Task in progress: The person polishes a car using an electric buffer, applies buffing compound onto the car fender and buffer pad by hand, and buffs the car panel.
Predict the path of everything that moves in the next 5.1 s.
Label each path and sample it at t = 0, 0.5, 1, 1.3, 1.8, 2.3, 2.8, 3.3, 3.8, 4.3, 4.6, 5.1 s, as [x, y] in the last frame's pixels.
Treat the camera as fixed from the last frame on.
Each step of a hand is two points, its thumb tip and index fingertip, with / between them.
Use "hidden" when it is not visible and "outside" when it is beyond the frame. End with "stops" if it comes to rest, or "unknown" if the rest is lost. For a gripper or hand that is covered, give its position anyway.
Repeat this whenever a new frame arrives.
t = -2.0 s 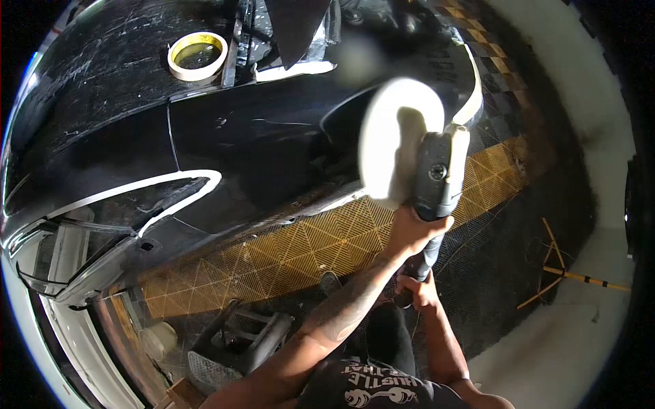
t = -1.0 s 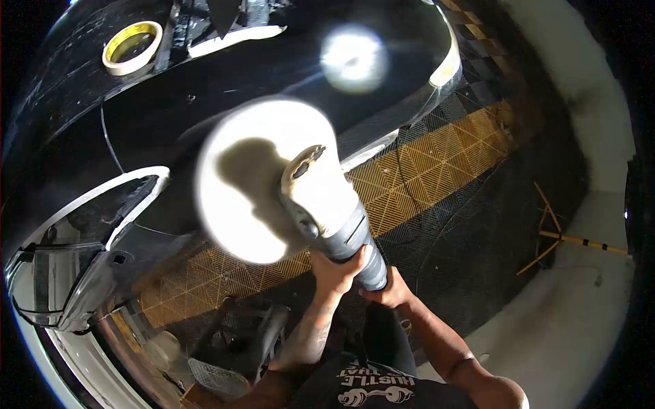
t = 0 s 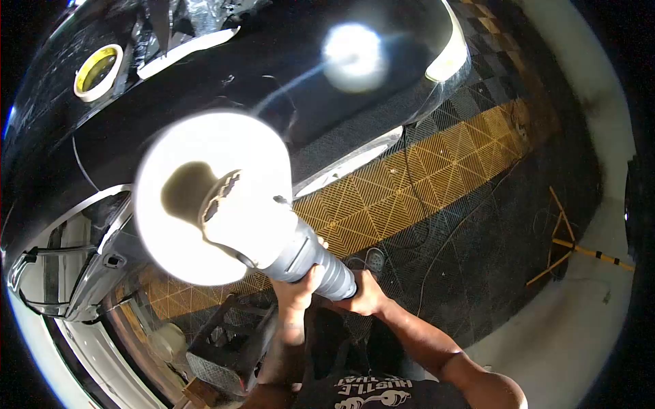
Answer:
electric buffer with white wool pad: [258, 227] [362, 176] [397, 158] [322, 197] [417, 148] [330, 183] [401, 134] [266, 223] [320, 184] [341, 178] [275, 228] [288, 214]
left hand: [321, 266]/[301, 231] [411, 223]/[390, 193] [431, 205]/[418, 188] [374, 233]/[350, 204] [449, 189]/[437, 166] [396, 223]/[376, 194] [434, 186]/[419, 167] [318, 246]/[307, 209] [355, 224]/[348, 202] [370, 224]/[363, 202] [319, 247]/[310, 218] [331, 247]/[322, 224]
right hand: [336, 304]/[334, 285] [385, 272]/[383, 260] [382, 257]/[382, 244] [364, 277]/[364, 267] [395, 245]/[395, 231] [379, 273]/[376, 259] [390, 236]/[394, 218] [335, 241]/[333, 227] [355, 233]/[356, 222] [362, 233]/[363, 223] [338, 247]/[337, 231] [337, 248]/[336, 233]

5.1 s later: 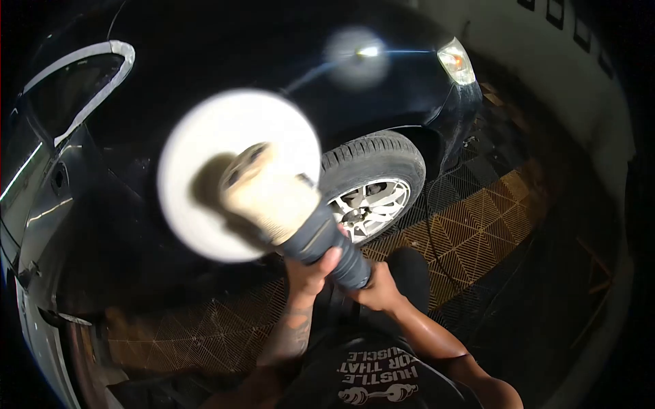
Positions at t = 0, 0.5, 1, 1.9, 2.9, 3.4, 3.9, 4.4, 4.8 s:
electric buffer with white wool pad: [278, 207] [347, 181] [304, 220] [335, 207] [396, 158] [339, 191] [304, 194] [362, 163] [271, 206]
left hand: [338, 251]/[327, 218] [386, 235]/[376, 206] [353, 259]/[337, 228] [379, 247]/[370, 224] [441, 205]/[427, 180] [380, 244]/[366, 214] [347, 249]/[332, 207] [394, 225]/[388, 196] [321, 256]/[319, 209]
right hand: [346, 292]/[346, 270] [361, 277]/[362, 267] [349, 284]/[349, 269] [352, 281]/[355, 271] [421, 258]/[423, 241] [375, 290]/[378, 272] [362, 302]/[362, 288] [379, 291]/[381, 281] [353, 306]/[354, 285]

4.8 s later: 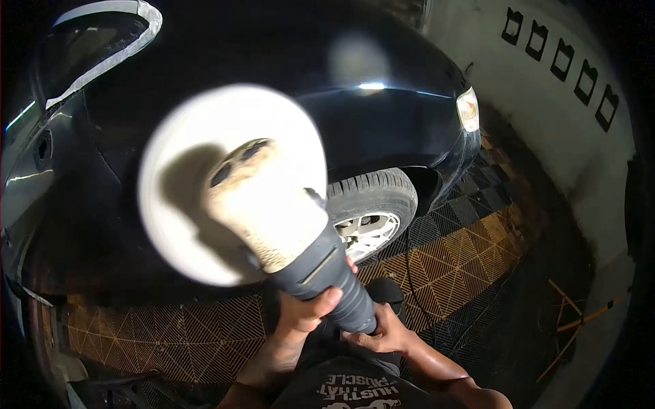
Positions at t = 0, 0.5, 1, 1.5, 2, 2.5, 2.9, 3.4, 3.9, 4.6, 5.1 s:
electric buffer with white wool pad: [278, 230] [409, 197] [295, 222] [415, 196] [373, 206] [272, 241] [296, 261] [399, 269] [406, 325] [411, 332] [425, 336]
left hand: [339, 292]/[335, 242] [438, 254]/[436, 238] [357, 290]/[349, 243] [444, 254]/[440, 238] [409, 267]/[402, 246] [314, 314]/[321, 273] [316, 366]/[309, 314] [370, 313]/[383, 276] [382, 352]/[383, 334] [377, 351]/[381, 320] [391, 354]/[397, 330]
right hand: [348, 337]/[348, 316] [393, 322]/[399, 315] [363, 335]/[362, 318] [400, 321]/[404, 310] [375, 330]/[378, 317] [328, 348]/[333, 315] [349, 354]/[352, 320] [413, 367]/[420, 360] outside outside outside

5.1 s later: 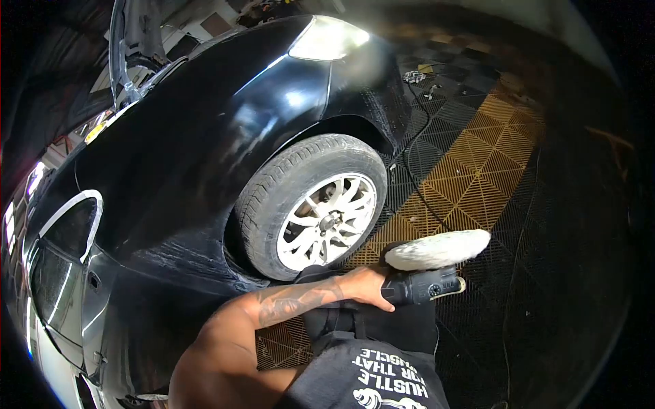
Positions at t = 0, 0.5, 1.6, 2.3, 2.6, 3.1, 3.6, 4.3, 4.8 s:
electric buffer with white wool pad: [428, 276] [418, 267] [431, 305] [411, 306] [361, 300] [351, 300] [360, 299] [359, 303] [344, 308]
small red tub of buffing compound: outside outside hidden hidden [493, 325] [480, 298] [470, 303] stops
left hand: [389, 309]/[394, 280] [386, 306]/[376, 287] [384, 299]/[396, 285] [358, 327]/[371, 301] [332, 351]/[329, 322] [338, 336]/[332, 319] [342, 331]/[334, 306] [339, 336]/[335, 307] [326, 341]/[322, 309]
right hand: [439, 388]/[446, 386] outside [457, 369]/[465, 371] [458, 336]/[471, 333] [453, 323]/[469, 315] [450, 308]/[459, 304] [463, 310]/[470, 304] [275, 125]/[290, 64] [245, 139]/[264, 78]

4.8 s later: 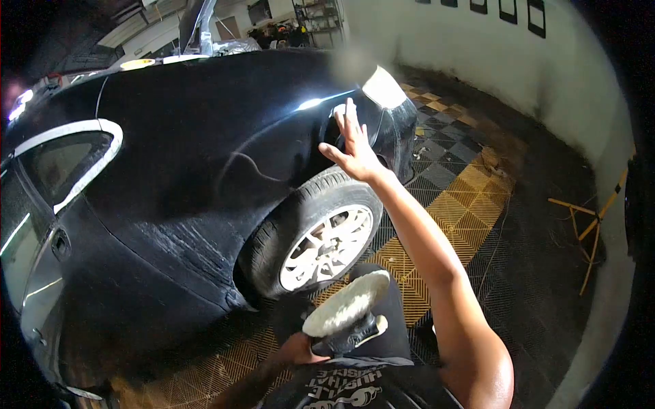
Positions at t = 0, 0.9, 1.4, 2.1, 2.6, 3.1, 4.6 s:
electric buffer with white wool pad: [348, 325] [365, 308] [369, 307] [366, 307] [361, 304] [408, 175] [379, 148]
left hand: [328, 357]/[324, 326] [353, 336]/[336, 321] [355, 338]/[341, 317] [351, 337]/[339, 318] [346, 336]/[331, 311] [416, 225]/[414, 207] [414, 192]/[404, 186]
right hand: [324, 147]/[355, 103] [390, 287]/[370, 247] [400, 276]/[382, 259] [394, 268]/[382, 262] [408, 275]/[412, 270] [373, 275]/[379, 259] [401, 253]/[396, 236]

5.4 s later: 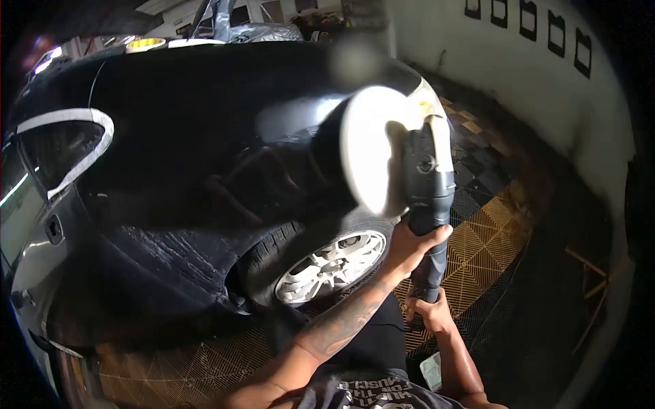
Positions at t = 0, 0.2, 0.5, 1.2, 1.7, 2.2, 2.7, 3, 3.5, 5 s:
electric buffer with white wool pad: [420, 172] [407, 188] [334, 214] [423, 194] [422, 192] [341, 185] [436, 175] [451, 183] [453, 187] [362, 143]
left hand: [447, 231]/[437, 224] [438, 246]/[430, 236] [399, 276]/[383, 247] [467, 243]/[457, 236] [465, 241]/[457, 235] [400, 256]/[389, 233] [475, 219]/[466, 215] [491, 219]/[484, 221] [495, 218]/[482, 215] [383, 207]/[385, 194]
right hand: [407, 301]/[409, 301] [405, 312]/[406, 307] [394, 324]/[396, 316] [438, 317]/[438, 310] [440, 315]/[440, 310] [386, 320]/[384, 306] [451, 288]/[452, 294] [479, 286]/[479, 293] [488, 288]/[488, 294] [377, 305]/[360, 288]

